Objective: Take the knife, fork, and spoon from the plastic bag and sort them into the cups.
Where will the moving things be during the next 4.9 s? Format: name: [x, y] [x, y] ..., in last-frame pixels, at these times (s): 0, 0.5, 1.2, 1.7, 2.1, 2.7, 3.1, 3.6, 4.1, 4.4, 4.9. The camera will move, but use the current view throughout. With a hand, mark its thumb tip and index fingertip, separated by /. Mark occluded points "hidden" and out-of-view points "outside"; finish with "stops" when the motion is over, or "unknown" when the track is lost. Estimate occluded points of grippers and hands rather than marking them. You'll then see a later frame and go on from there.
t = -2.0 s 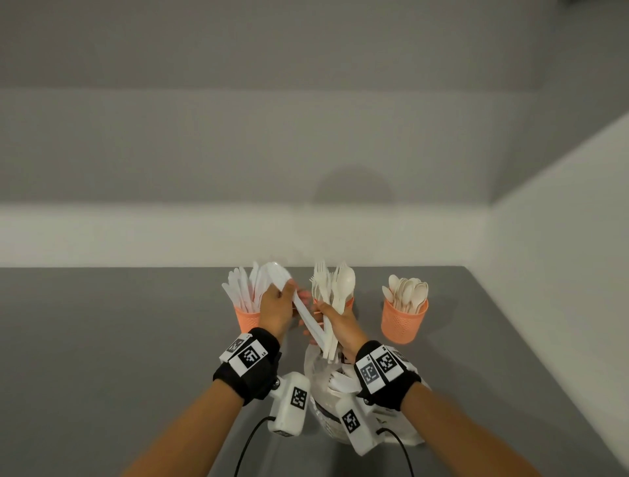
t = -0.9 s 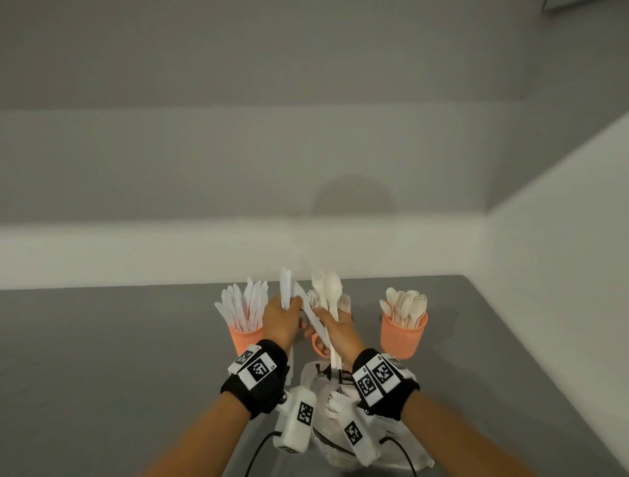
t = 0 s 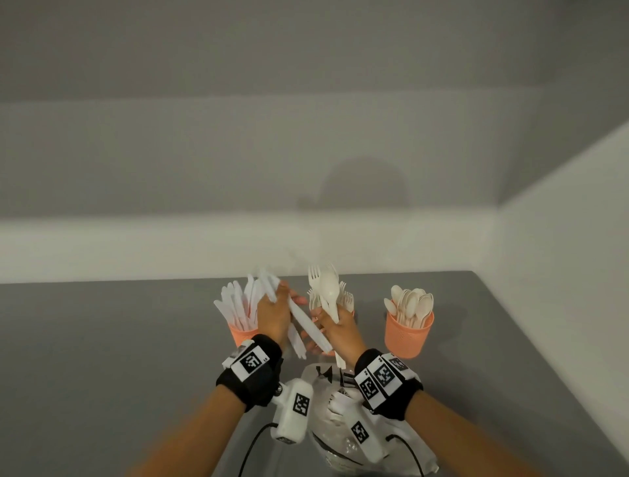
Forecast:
bunch of white plastic knives: [287, 310] [229, 264] [246, 298] hidden hidden hidden hidden hidden hidden hidden hidden
bunch of cream plastic forks: [325, 307] [329, 306] [326, 308] [327, 297] [326, 307] [344, 312] [341, 313] [344, 317] [333, 309] [356, 296] [348, 292]
cream plastic spoon: [333, 309] [333, 305] [329, 308] [339, 300] [348, 310] [354, 315] [357, 318] [359, 319] [389, 325] [402, 328] [420, 298]
left hand: [282, 280]/[296, 295] [238, 238]/[244, 268] [263, 270]/[267, 283] [316, 279]/[321, 290] [314, 283]/[324, 285] [322, 300]/[323, 306] [345, 294]/[352, 301] [348, 290]/[352, 305] [327, 274]/[333, 274] [383, 283]/[373, 294] [358, 267]/[362, 277]
right hand: [315, 306]/[310, 313] [329, 289]/[318, 308] [332, 299]/[314, 307] [325, 286]/[320, 308] [332, 295]/[319, 310] [341, 302]/[319, 316] [340, 297]/[321, 323] [344, 294]/[324, 329] [371, 303]/[361, 336] [378, 298]/[372, 337] [420, 285]/[417, 280]

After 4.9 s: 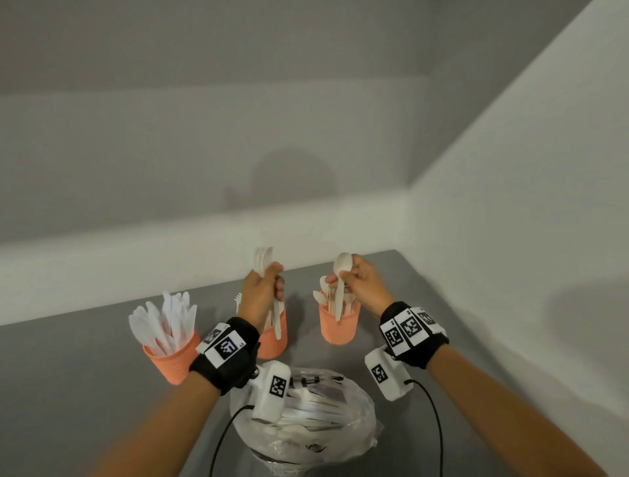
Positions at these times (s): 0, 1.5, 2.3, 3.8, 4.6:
clear plastic bag with black lettering: [305, 418] [305, 418] [296, 420] [298, 398] [300, 403]
left hand: [277, 264]/[282, 273] [287, 290]/[266, 287] [287, 340]/[280, 350] [250, 380]/[255, 363] [251, 386]/[258, 373]
right hand: [341, 271]/[336, 267] [339, 291]/[347, 272] [299, 415]/[308, 410] [306, 411]/[302, 393] [303, 408]/[298, 394]

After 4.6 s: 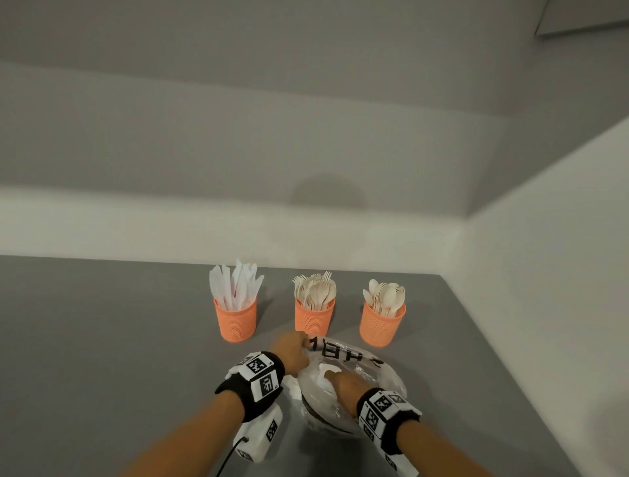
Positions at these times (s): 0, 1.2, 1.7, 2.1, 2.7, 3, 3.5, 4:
clear plastic bag with black lettering: [339, 386] [334, 392] [340, 400] [349, 388] stops
bunch of cream plastic spoons: hidden [327, 376] [336, 352] [356, 302] [346, 295] [332, 303] [328, 293] [339, 306]
bunch of white plastic knives: hidden hidden hidden hidden hidden [324, 300] [323, 279] [329, 287]
left hand: [300, 358]/[306, 349] [284, 361]/[293, 345] [306, 357]/[311, 347] [308, 305]/[319, 314] [330, 318]/[345, 322] [343, 329]/[343, 333] [329, 312]/[325, 299] [319, 286]/[315, 293]
right hand: [340, 392]/[334, 380] [317, 394]/[319, 372] [326, 370]/[329, 348] [345, 279]/[352, 279] [329, 288]/[333, 288] [314, 298]/[309, 303] [308, 293]/[307, 293] [319, 295]/[316, 296]

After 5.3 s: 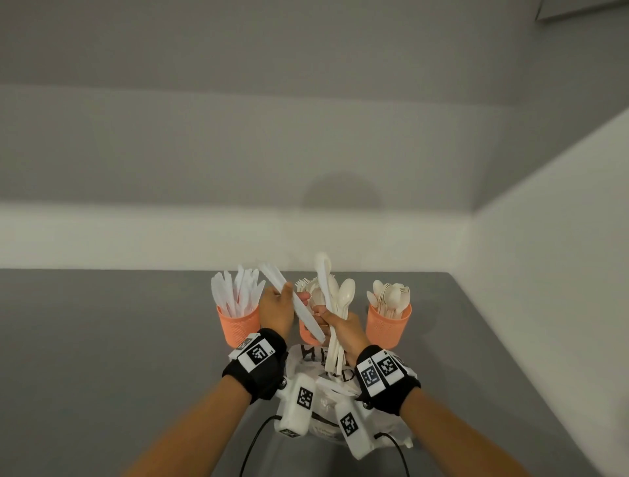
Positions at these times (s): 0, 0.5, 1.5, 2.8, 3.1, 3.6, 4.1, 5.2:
bunch of cream plastic spoons: [336, 315] [329, 318] [319, 316] [310, 302] [308, 305] [323, 306] [341, 323] [362, 313]
bunch of white plastic knives: [293, 300] [299, 302] [276, 305] [235, 288] hidden hidden hidden hidden
left hand: [290, 281]/[295, 292] [317, 292]/[317, 304] [276, 289]/[283, 302] [249, 268]/[251, 272] [282, 261]/[289, 266] [317, 279]/[320, 292] [302, 287]/[315, 296] [370, 288]/[368, 289]
right hand: [315, 307]/[311, 308] [313, 300]/[306, 306] [307, 308]/[299, 309] [299, 290]/[290, 295] [292, 293]/[284, 296] [318, 304]/[310, 306] [329, 312]/[324, 305] [361, 298]/[354, 294]

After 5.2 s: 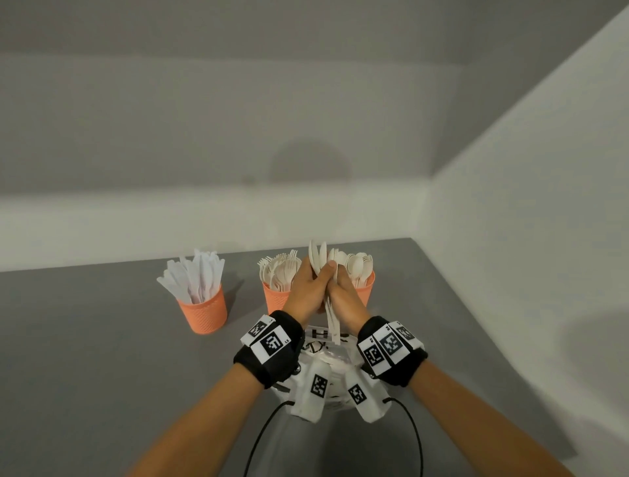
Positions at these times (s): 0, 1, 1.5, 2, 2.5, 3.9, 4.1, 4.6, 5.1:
clear plastic bag with black lettering: [329, 369] [322, 366] [324, 366] [324, 366] [322, 368] [315, 362] [308, 370] [297, 373] [291, 368]
bunch of cream plastic spoons: [324, 285] [380, 247] [367, 254] [361, 256] [355, 267] hidden hidden hidden hidden
bunch of mixed plastic cutlery: hidden hidden hidden hidden hidden [309, 355] [306, 359] [297, 365] [301, 351]
left hand: [329, 259]/[329, 260] [277, 354]/[283, 345] [268, 359]/[270, 339] [269, 354]/[269, 338] [270, 351]/[268, 339] [279, 346]/[279, 323] [272, 361]/[275, 336] [264, 363]/[266, 336] [265, 346]/[263, 325]
right hand: [322, 270]/[316, 267] [372, 253]/[375, 240] [358, 262]/[352, 251] [353, 258]/[352, 248] [347, 265]/[353, 247] [322, 361]/[324, 349] [305, 370]/[317, 357] [294, 365]/[299, 355] [306, 367]/[302, 355]

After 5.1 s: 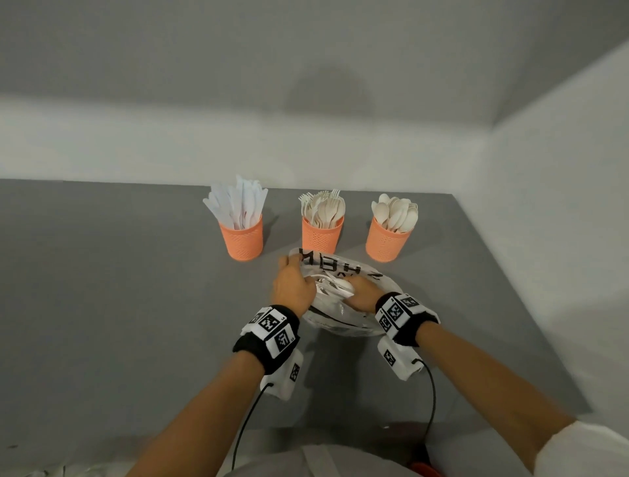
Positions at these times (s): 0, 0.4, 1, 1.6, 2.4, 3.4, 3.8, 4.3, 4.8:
clear plastic bag with black lettering: [342, 295] [347, 298] [362, 297] stops
bunch of mixed plastic cutlery: [334, 287] [347, 256] [336, 216] [290, 224] [302, 222] [305, 228] [301, 220] [305, 219] [313, 214]
bunch of white plastic knives: hidden [342, 250] [343, 205] [289, 218] [292, 212] [288, 235] [272, 223] [211, 153] [240, 194]
left hand: [305, 277]/[303, 258] [311, 264]/[309, 252] [297, 239]/[323, 244] [313, 228]/[305, 224] [299, 201]/[288, 211] [282, 215]/[288, 224] [257, 208]/[267, 208] [209, 122]/[218, 152] [251, 162]/[248, 171]
right hand: [338, 302]/[334, 291] [327, 266]/[339, 264] [312, 193]/[320, 200] [287, 247]/[281, 247] [283, 222]/[291, 224] [295, 223]/[286, 239] [291, 213]/[282, 224] [295, 208]/[288, 224] [295, 213]/[302, 223]

